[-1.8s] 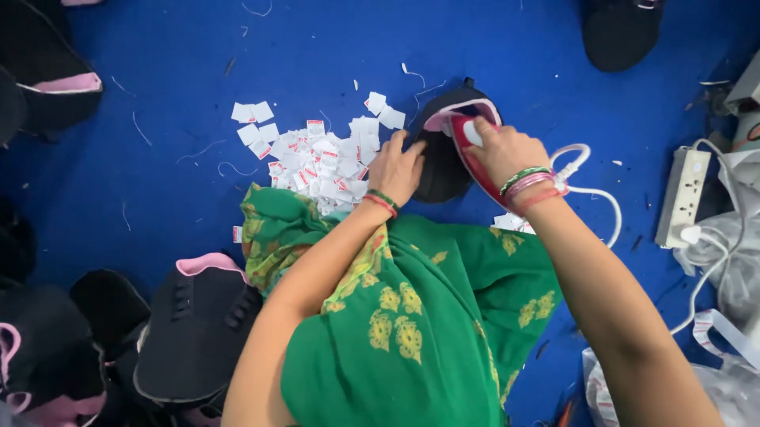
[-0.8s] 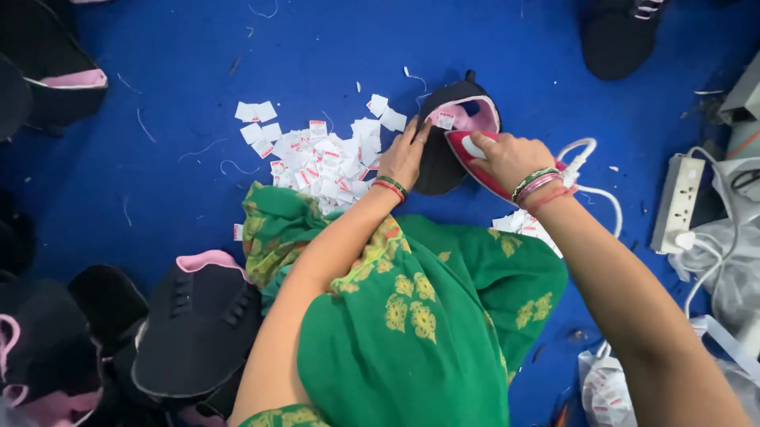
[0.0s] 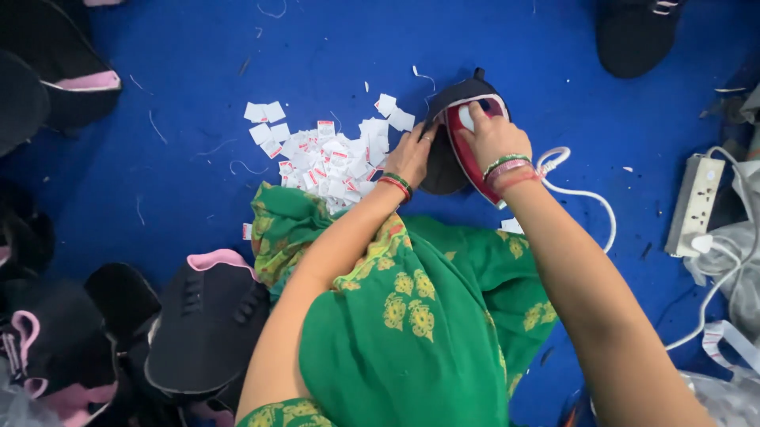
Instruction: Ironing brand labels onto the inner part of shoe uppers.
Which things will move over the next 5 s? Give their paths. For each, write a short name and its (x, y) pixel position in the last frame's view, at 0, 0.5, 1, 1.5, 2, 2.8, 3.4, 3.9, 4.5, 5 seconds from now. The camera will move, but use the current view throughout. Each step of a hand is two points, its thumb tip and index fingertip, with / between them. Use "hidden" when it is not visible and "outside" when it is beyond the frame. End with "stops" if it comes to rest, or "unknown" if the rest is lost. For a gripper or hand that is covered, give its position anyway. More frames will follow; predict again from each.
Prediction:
red and white electric iron: (480, 145) (495, 164) (496, 155) (584, 147) (585, 149) (589, 118) stops
black shoe upper with pink lining: (208, 324) (208, 324) (208, 324) (208, 324) (208, 324) (443, 131) (448, 128) (433, 139) (432, 136) (446, 136)
small white label with red print: hidden hidden hidden hidden hidden hidden hidden (558, 235) (577, 206) (460, 123)
left hand: (420, 153)/(437, 121) (430, 152)/(447, 122) (431, 147)/(447, 125) outside (85, 258)/(67, 253) (415, 177)/(429, 165) (426, 182)/(440, 156) (414, 177)/(432, 168) (421, 174)/(425, 169) (427, 178)/(431, 176)
right hand: (460, 133)/(473, 104) (474, 151)/(492, 124) (476, 142)/(485, 117) (604, 107)/(621, 107) (630, 149)/(611, 141) (450, 163)/(463, 149) (499, 171)/(502, 164) (555, 241)/(565, 233) (575, 210)/(578, 205) (470, 119)/(465, 113)

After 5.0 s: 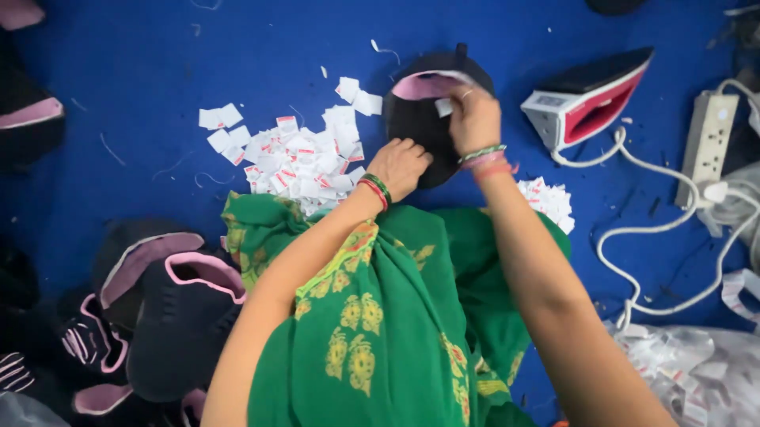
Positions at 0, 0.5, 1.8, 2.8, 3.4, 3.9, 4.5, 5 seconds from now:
red and white electric iron: (587, 102) (587, 102) (587, 102) (587, 102) (587, 102) (595, 101) (571, 132) (486, 130)
left hand: (416, 171)/(421, 166) (435, 144)/(442, 98) (425, 140)/(435, 98) (424, 138)/(434, 97) (424, 134)/(433, 95) (424, 137)/(439, 91) (427, 126)/(444, 85) (433, 121)/(444, 84)
right hand: (455, 100)/(449, 94) (453, 93)/(442, 81) (446, 105)/(441, 91) (445, 106)/(442, 94) (442, 107)/(439, 90) (614, 107)/(629, 116) (572, 94)/(593, 53) (466, 107)/(480, 71)

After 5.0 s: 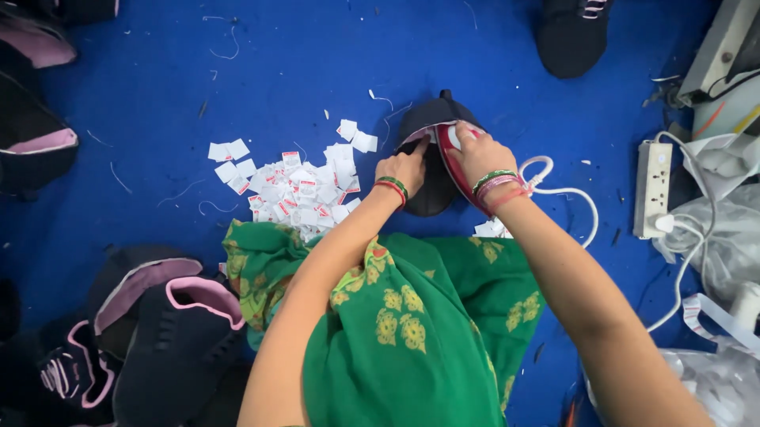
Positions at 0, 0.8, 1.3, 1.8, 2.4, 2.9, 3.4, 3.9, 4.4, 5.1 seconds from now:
red and white electric iron: (470, 164) (470, 164) (471, 167) (470, 168) (471, 167) (463, 163) (473, 173) (469, 162) (580, 153) (548, 143)
small white label with red print: hidden hidden hidden hidden (433, 136) (433, 136) (433, 136) (436, 132) (440, 127) (425, 122)
left hand: (420, 165)/(429, 135) (423, 162)/(431, 133) (415, 176)/(426, 151) (413, 177)/(425, 156) (411, 178)/(424, 152) (410, 181)/(424, 156) (408, 179)/(420, 156) (419, 166)/(427, 132) (425, 135)/(425, 132) (392, 135)/(394, 111)
right hand: (449, 151)/(460, 123) (450, 149)/(459, 124) (450, 149)/(452, 122) (450, 150)/(456, 121) (452, 168)/(453, 143) (442, 149)/(449, 123) (454, 156)/(462, 131) (450, 142)/(462, 116) (576, 130)/(592, 120) (514, 163)/(542, 140)

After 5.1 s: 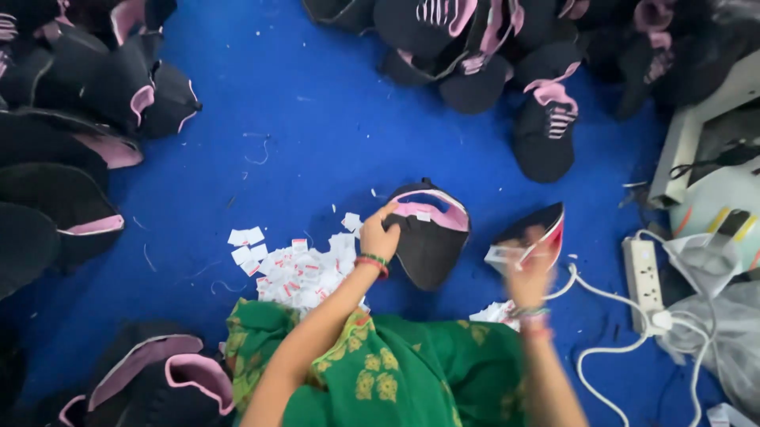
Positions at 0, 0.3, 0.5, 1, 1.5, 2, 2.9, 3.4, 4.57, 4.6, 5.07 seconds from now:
black shoe upper with pink lining: (427, 235) (446, 256) (476, 124) hidden hidden hidden hidden hidden hidden hidden hidden
black shoe upper with pink lining: (137, 359) (137, 359) (137, 359) (119, 328) (415, 250) (428, 241) (410, 230) (429, 246) stops
left hand: (395, 224)/(397, 203) (356, 231)/(361, 228) (242, 216)/(233, 224) (83, 294)/(70, 275) (410, 213)/(417, 189) (330, 235)/(341, 225) (425, 283)/(423, 256) (309, 245)/(309, 233) (419, 222)/(423, 224) (419, 222)/(423, 224) (414, 249)/(423, 229)
right hand: (509, 252)/(533, 233) (470, 257)/(460, 244) (463, 204)/(450, 196) (432, 248)/(422, 237) (424, 272)/(422, 250) (432, 264)/(436, 248) (416, 279)/(423, 241) (449, 260)/(462, 249) (413, 275)/(439, 231) (413, 275)/(439, 230) (417, 275)/(433, 230)

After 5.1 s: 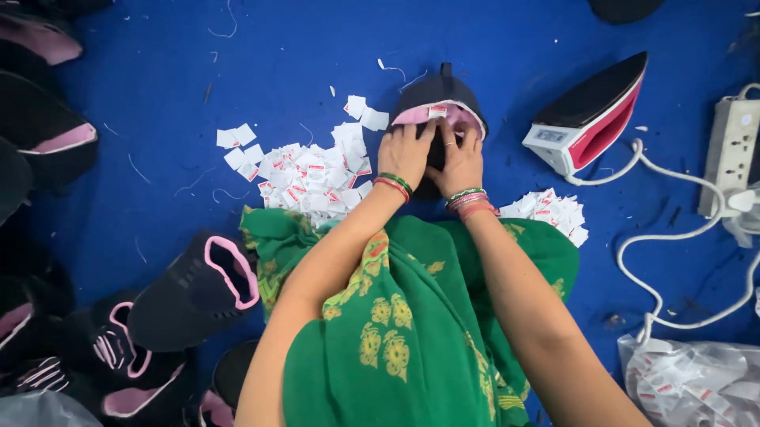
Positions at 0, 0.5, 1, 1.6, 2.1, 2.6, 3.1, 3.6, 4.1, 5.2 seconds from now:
red and white electric iron: (588, 119) (588, 119) (593, 124) (476, 138) (472, 147) (464, 149) (474, 154) (454, 150) (460, 150) (450, 143)
black shoe upper with pink lining: (439, 130) (441, 132) (444, 128) (444, 121) (444, 119) (433, 124) (435, 117) (430, 112) stops
small white label with red print: (437, 113) (441, 113) (443, 110) (439, 107) (436, 104) (425, 105) (410, 106) stops
left hand: (421, 141)/(432, 116) (416, 151)/(436, 116) (416, 146)/(439, 109) (422, 142)/(438, 104) (422, 137)/(435, 104) (410, 148)/(418, 126) (408, 137)/(405, 96) (407, 137)/(402, 98) stops
right hand: (424, 171)/(444, 117) (624, 136)/(635, 132) (592, 97)/(610, 59) (456, 125)/(470, 92) (468, 128)/(479, 100) (456, 125)/(459, 89) (463, 137)/(465, 101) (445, 117)/(454, 81) (449, 121)/(465, 86) (436, 123)/(452, 86)

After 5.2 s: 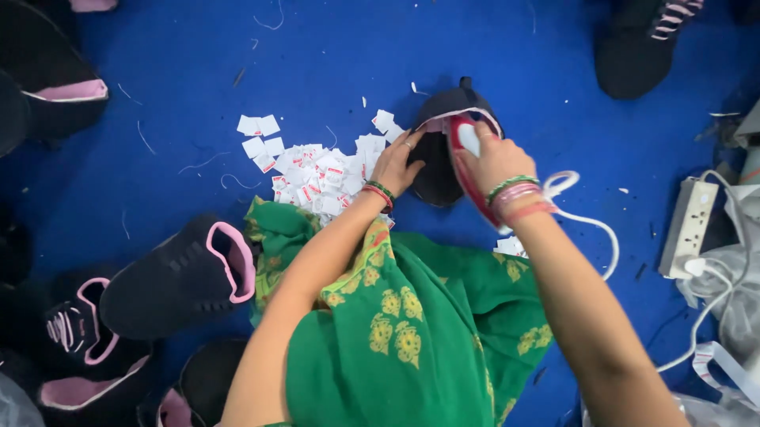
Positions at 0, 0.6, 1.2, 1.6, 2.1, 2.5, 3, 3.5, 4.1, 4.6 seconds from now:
red and white electric iron: (479, 166) (493, 176) (561, 183) (564, 160) (594, 184) stops
black shoe upper with pink lining: (445, 145) (443, 146) (430, 166) hidden hidden hidden hidden hidden hidden hidden
black shoe upper with pink lining: (178, 279) (178, 279) (178, 279) (178, 279) (191, 281) (222, 255) (452, 184) (492, 121) (452, 53) (491, 19)
left hand: (421, 163)/(423, 125) (415, 163)/(418, 125) (442, 99)/(445, 99) (477, 122)/(490, 57) (246, 242)/(212, 206) (222, 197)/(234, 189) (449, 113)/(468, 111) (439, 107)/(434, 93) (439, 114)/(418, 92) (436, 96)/(439, 43)
right hand: (459, 152)/(475, 124) (478, 161)/(488, 137) (608, 182)/(584, 183) (587, 173)/(590, 178) (539, 189)/(535, 187) (488, 205)/(483, 200) (481, 213)/(478, 203) (463, 211)/(458, 202) (485, 120)/(484, 110) (451, 173)/(473, 146)

